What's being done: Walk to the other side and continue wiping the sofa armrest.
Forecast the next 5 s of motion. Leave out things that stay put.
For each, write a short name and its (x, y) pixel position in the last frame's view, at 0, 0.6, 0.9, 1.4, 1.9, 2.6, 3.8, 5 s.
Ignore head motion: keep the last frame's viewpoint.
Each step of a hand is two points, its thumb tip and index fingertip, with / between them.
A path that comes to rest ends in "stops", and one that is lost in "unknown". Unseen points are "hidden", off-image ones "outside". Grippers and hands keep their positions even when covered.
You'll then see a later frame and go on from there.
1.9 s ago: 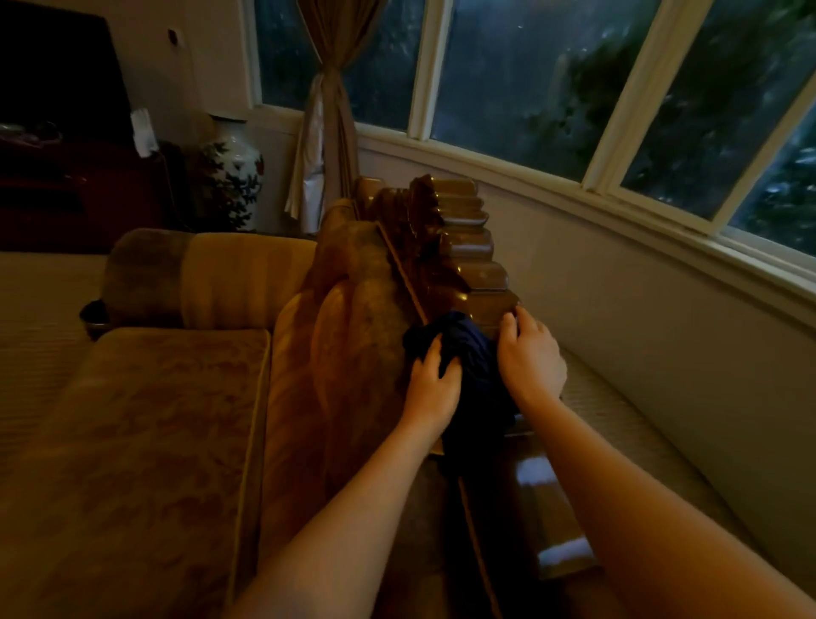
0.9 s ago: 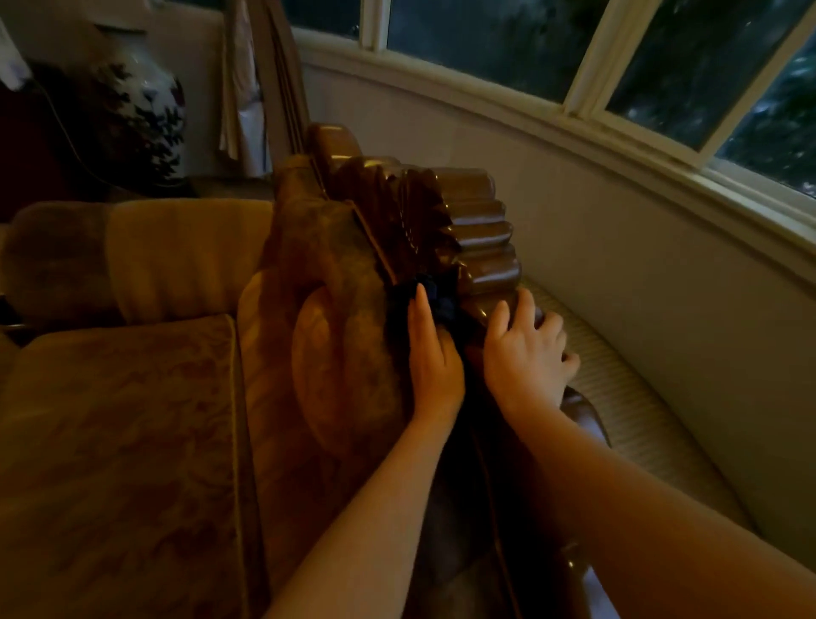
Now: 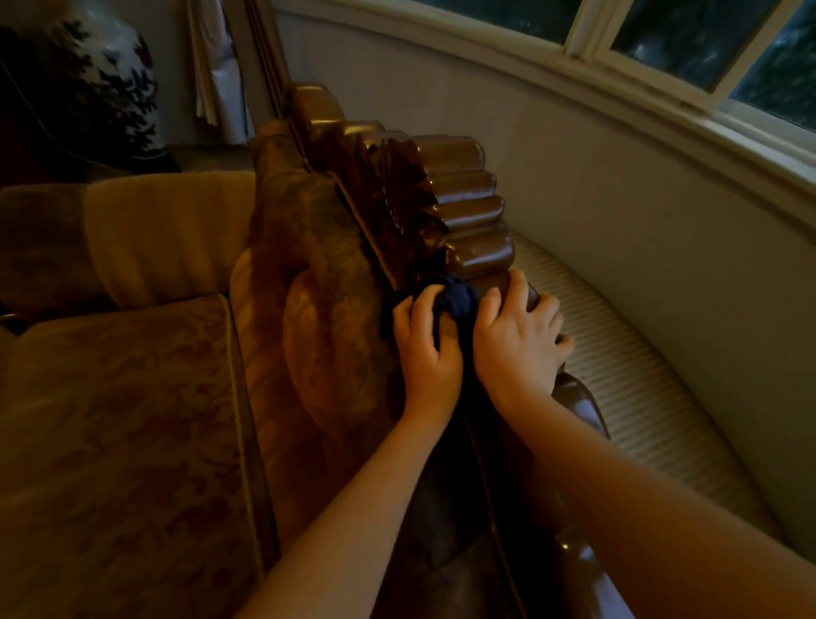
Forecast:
dark blue cloth: (451, 304) (403, 252) (372, 181) (369, 185) (370, 201) (363, 192) (420, 297) (436, 319)
left hand: (446, 312)/(438, 288) (390, 239)/(388, 220) (345, 162)/(348, 162) (357, 185)/(354, 173) (369, 205)/(360, 195) (357, 206)/(351, 188) (420, 296)/(408, 256) (435, 321)/(417, 281)
right hand: (499, 290)/(518, 270) (416, 197)/(461, 155) (417, 195)/(462, 151) (416, 195)/(461, 151) (417, 195)/(461, 150) (418, 196)/(462, 151) (425, 182)/(463, 150) (427, 180)/(459, 151)

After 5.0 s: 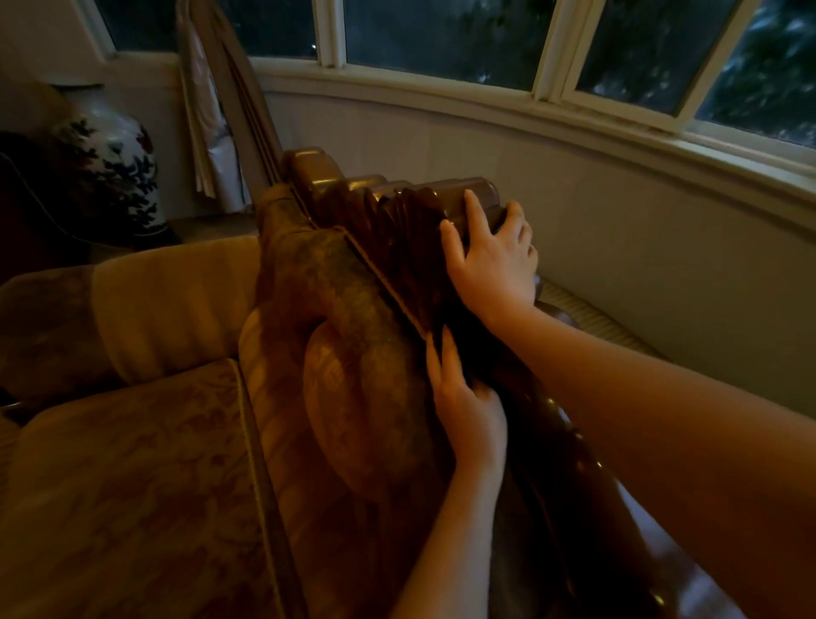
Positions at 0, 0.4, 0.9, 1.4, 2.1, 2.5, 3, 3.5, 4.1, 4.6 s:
dark blue cloth: (472, 360) (543, 427) (621, 527) (704, 574) (561, 310) (654, 394) outside outside outside outside
left hand: (470, 362)/(447, 323) (542, 439)/(537, 375) (605, 585)/(604, 494) (696, 592)/(705, 516) (549, 291)/(552, 260) (649, 396)/(655, 357) outside outside outside outside
right hand: (448, 223)/(473, 192) (519, 304)/(492, 293) (648, 494)/(600, 448) (746, 584)/(699, 517) (611, 413)/(586, 360) (714, 423)/(682, 410) outside outside outside outside

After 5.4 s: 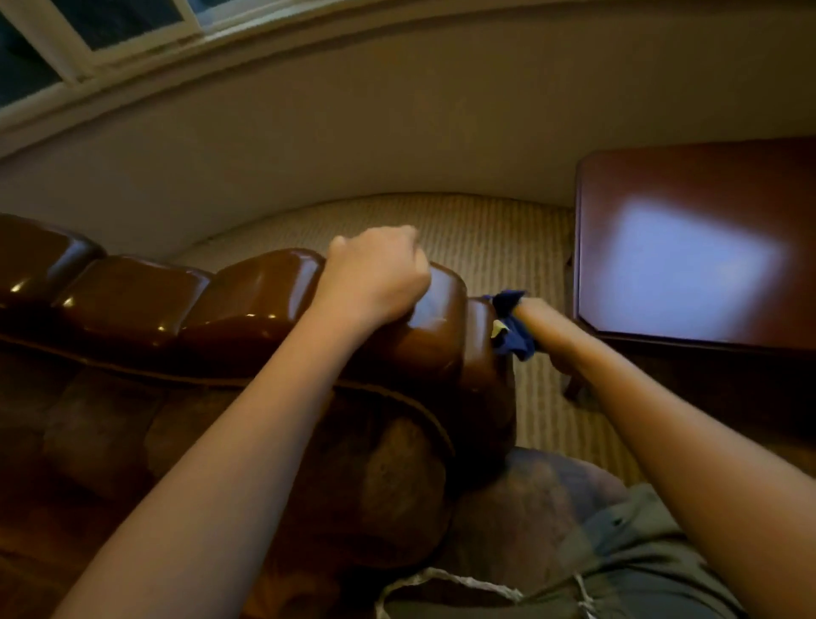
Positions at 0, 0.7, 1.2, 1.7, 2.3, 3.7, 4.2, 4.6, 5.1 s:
dark blue cloth: (510, 325) (443, 266) (345, 283) (483, 289) (496, 326) (508, 334) (519, 372) (524, 385) (531, 403)
left hand: (412, 242)/(409, 251) (366, 204)/(395, 203) (283, 220)/(296, 196) (336, 211)/(361, 203) (395, 240)/(423, 239) (492, 306)/(467, 295) (499, 309)/(473, 299) (514, 314)/(499, 308) (521, 318)/(513, 315)
right hand: (507, 313)/(495, 319) (406, 285)/(403, 260) (331, 297)/(335, 269) (573, 296)/(601, 363) (486, 328)/(509, 301) (474, 308)/(477, 335) (488, 327)/(495, 343) unknown

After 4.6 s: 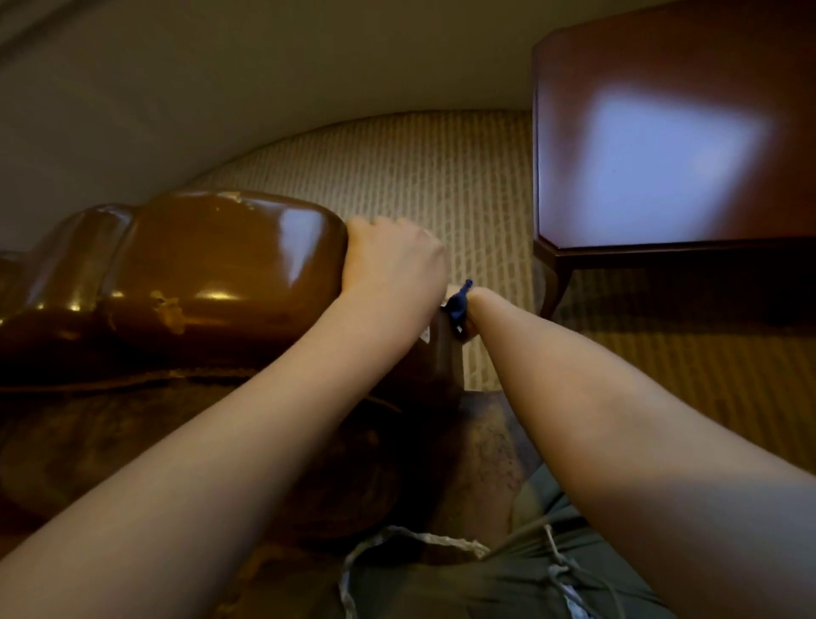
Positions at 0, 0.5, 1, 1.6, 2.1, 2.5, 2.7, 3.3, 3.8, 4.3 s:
dark blue cloth: (456, 331) (465, 350) (451, 318) (449, 340) (460, 371) (433, 409) (420, 404) (401, 383) (439, 272) (331, 272)
left hand: (424, 250)/(410, 244) (432, 254)/(425, 251) (433, 250)/(431, 244) (435, 242)/(438, 187) (438, 252)/(424, 223) (442, 235)/(440, 208) (302, 144)/(320, 93) (144, 225)/(183, 209) (147, 226)/(177, 206) (262, 266)/(273, 232)

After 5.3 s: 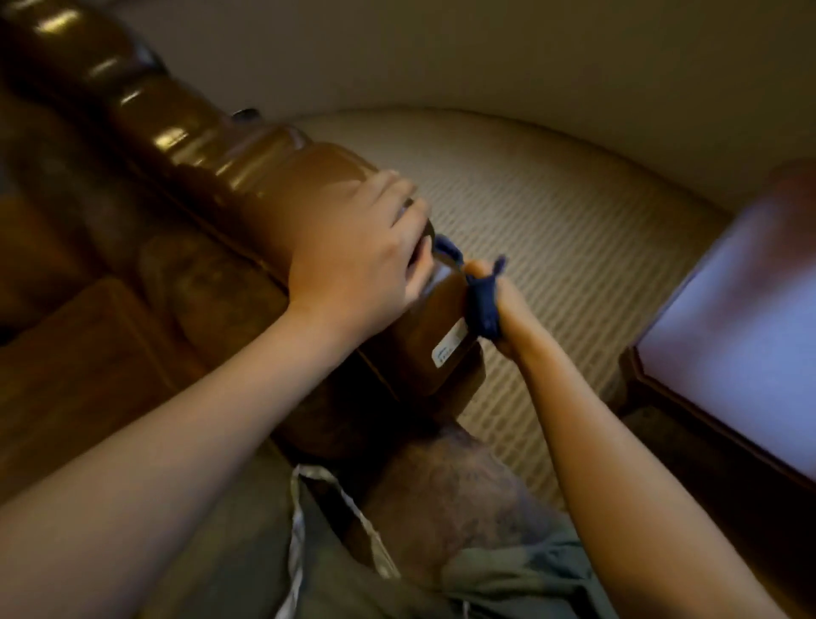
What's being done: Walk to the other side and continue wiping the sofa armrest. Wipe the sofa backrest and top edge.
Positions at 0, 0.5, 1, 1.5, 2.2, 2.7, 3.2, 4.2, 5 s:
dark blue cloth: (470, 322) (491, 335) (460, 198) outside hidden hidden hidden hidden hidden
left hand: (425, 231)/(414, 200) (419, 232)/(417, 197) (426, 198)/(423, 196) outside unknown

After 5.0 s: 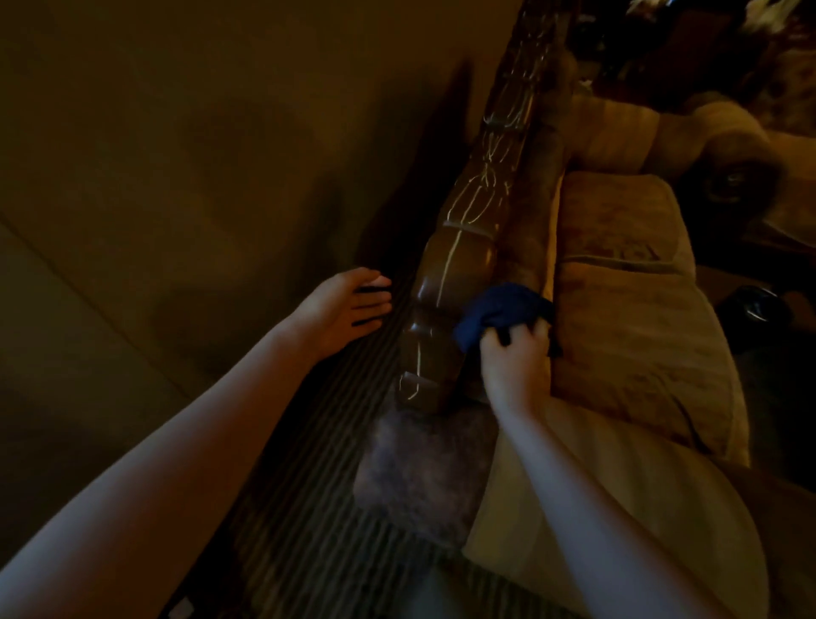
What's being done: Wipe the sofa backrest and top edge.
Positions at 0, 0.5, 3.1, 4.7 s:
dark blue cloth: (501, 314) (486, 224) (501, 235) (463, 407)
left hand: (377, 275)/(392, 282) (410, 180)/(417, 184) (514, 192)/(520, 205) (490, 338)/(485, 336)
right hand: (488, 327)/(499, 315) (441, 189)/(461, 164) (524, 214)/(515, 242) (461, 392)/(465, 399)

